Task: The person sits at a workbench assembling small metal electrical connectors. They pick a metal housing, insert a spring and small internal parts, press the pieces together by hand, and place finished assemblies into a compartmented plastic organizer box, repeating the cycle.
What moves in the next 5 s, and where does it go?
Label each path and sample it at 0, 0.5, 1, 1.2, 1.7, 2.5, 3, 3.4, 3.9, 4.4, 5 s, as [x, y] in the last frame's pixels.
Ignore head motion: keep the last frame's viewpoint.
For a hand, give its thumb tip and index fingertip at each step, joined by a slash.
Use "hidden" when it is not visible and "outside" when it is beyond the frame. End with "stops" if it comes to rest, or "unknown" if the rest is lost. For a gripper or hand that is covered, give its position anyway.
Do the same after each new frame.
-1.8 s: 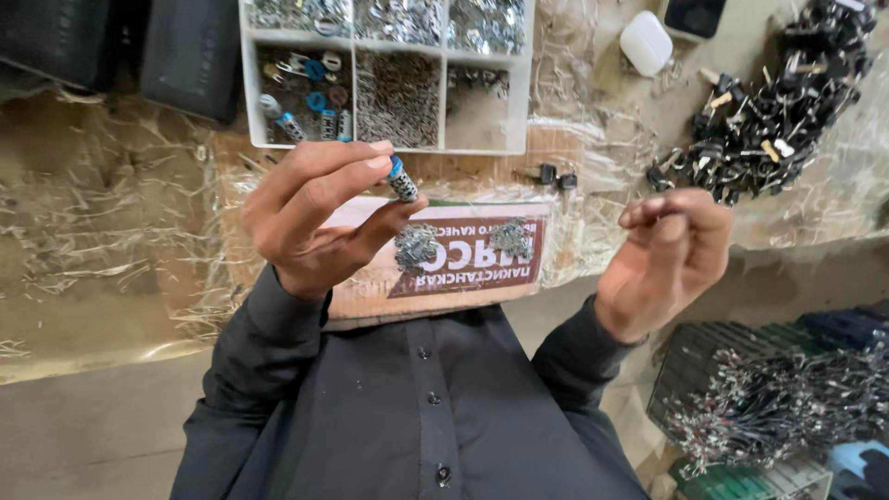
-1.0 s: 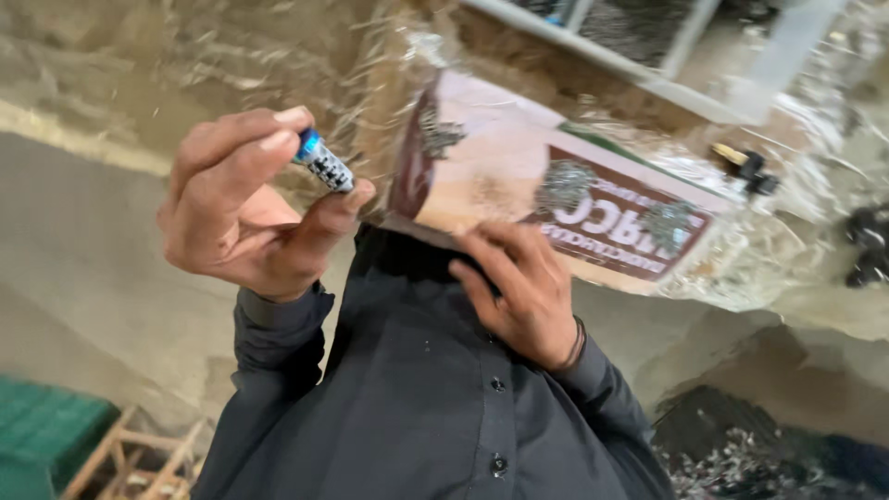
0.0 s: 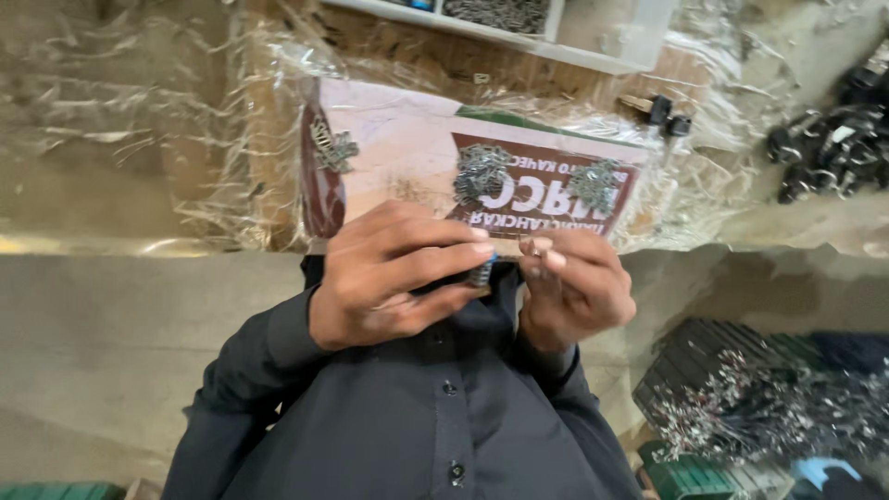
blue-capped metal cylinder: [482, 269] [492, 276] [494, 263] [500, 271] [488, 256] [516, 268] [503, 258] [508, 259] [344, 201] [317, 214] [357, 216]
small flat metal wafer: [529, 247] [504, 262] hidden hidden hidden hidden hidden hidden hidden hidden hidden
small flat metal wafer: hidden hidden hidden hidden hidden [554, 259] [512, 243] hidden hidden hidden hidden
left hand: [471, 289]/[480, 249] [481, 290]/[495, 251] [478, 278]/[503, 243] [489, 286]/[509, 253] [482, 278]/[492, 234] [505, 288]/[515, 244] [485, 275]/[502, 238] [488, 272]/[512, 249] [361, 227]/[317, 183] [336, 235]/[282, 198] [372, 239]/[335, 194]
right hand: [516, 248]/[545, 251] [505, 259]/[524, 265] [502, 258]/[516, 247] [511, 269]/[524, 245] [517, 256]/[588, 223] [544, 256]/[569, 255] [516, 251]/[529, 252] [514, 262]/[533, 236] [416, 241]/[425, 228] [354, 233]/[363, 139] [448, 272]/[434, 258]

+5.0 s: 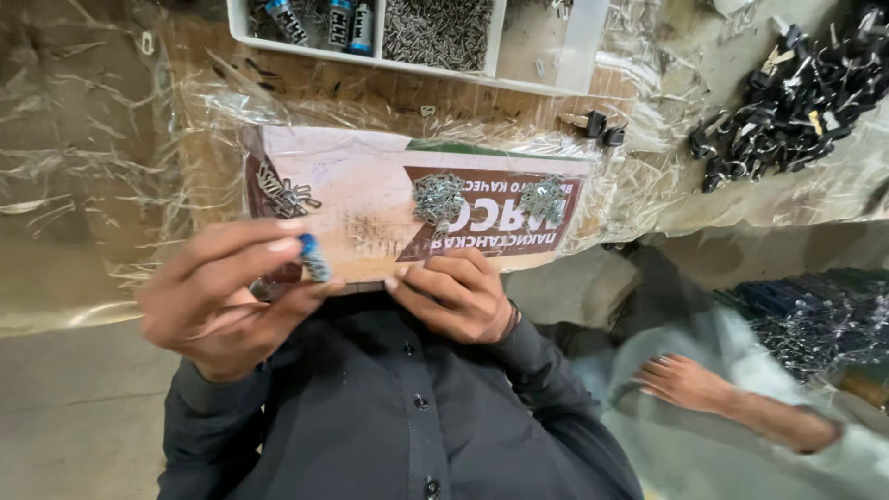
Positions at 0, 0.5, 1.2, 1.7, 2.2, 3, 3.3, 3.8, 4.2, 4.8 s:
blue-capped metal cylinder: [313, 258] [420, 270] [430, 274] [442, 272] [422, 280] [185, 286] [273, 284] [403, 287] [423, 289] [432, 279]
small flat metal wafer: hidden [513, 265] [443, 270] hidden hidden hidden hidden hidden hidden hidden
left hand: [331, 278]/[287, 240] [418, 295]/[410, 258] [421, 286]/[422, 255] [431, 293]/[433, 263] [421, 299]/[409, 260] [236, 302]/[134, 272] [293, 307]/[232, 275] [406, 306]/[387, 273] [421, 310]/[410, 273] [427, 295]/[428, 265]
right hand: [410, 292]/[395, 282] [520, 265]/[515, 254] [439, 269]/[448, 278] [458, 284]/[476, 260] [449, 279]/[455, 269] [326, 275]/[329, 216] [363, 276]/[366, 230] [430, 283]/[450, 277] [434, 289]/[451, 287] [445, 286]/[447, 272]

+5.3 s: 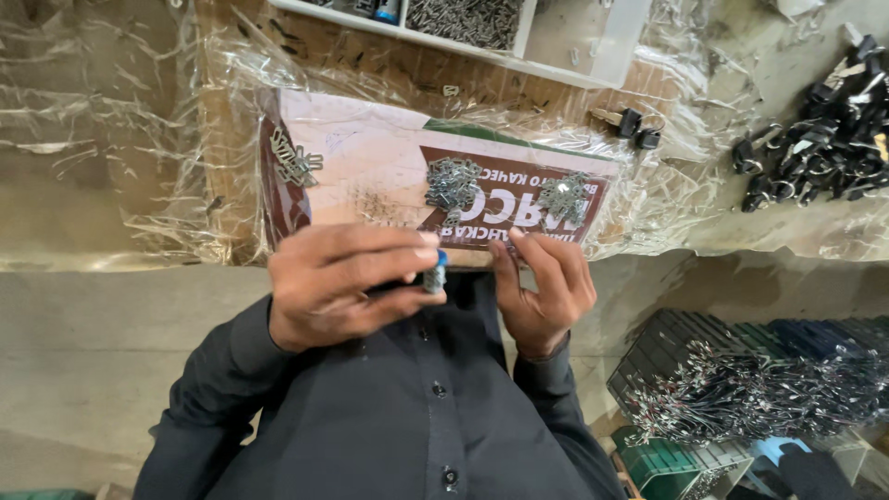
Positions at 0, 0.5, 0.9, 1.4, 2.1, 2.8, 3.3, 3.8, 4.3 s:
blue-capped metal cylinder: [435, 271] [420, 255] [443, 267] [449, 273] [449, 266] [457, 266] [459, 266] [399, 244] [439, 256]
small flat metal wafer: hidden hidden hidden [465, 296] [465, 275] [471, 270] hidden hidden hidden
left hand: [431, 294]/[424, 252] [421, 276]/[405, 234] [436, 290]/[432, 250] [441, 297]/[440, 254] [441, 285]/[441, 251] [439, 282]/[449, 257] [440, 282]/[454, 259] [406, 266]/[385, 233] [436, 280]/[429, 247]
right hand: [488, 245]/[511, 233] [445, 271]/[468, 235] [481, 277]/[491, 272] [466, 304]/[478, 294] [465, 271]/[481, 266] [470, 276]/[489, 264] [468, 281]/[496, 260] [448, 267]/[477, 236] [486, 300]/[495, 288]

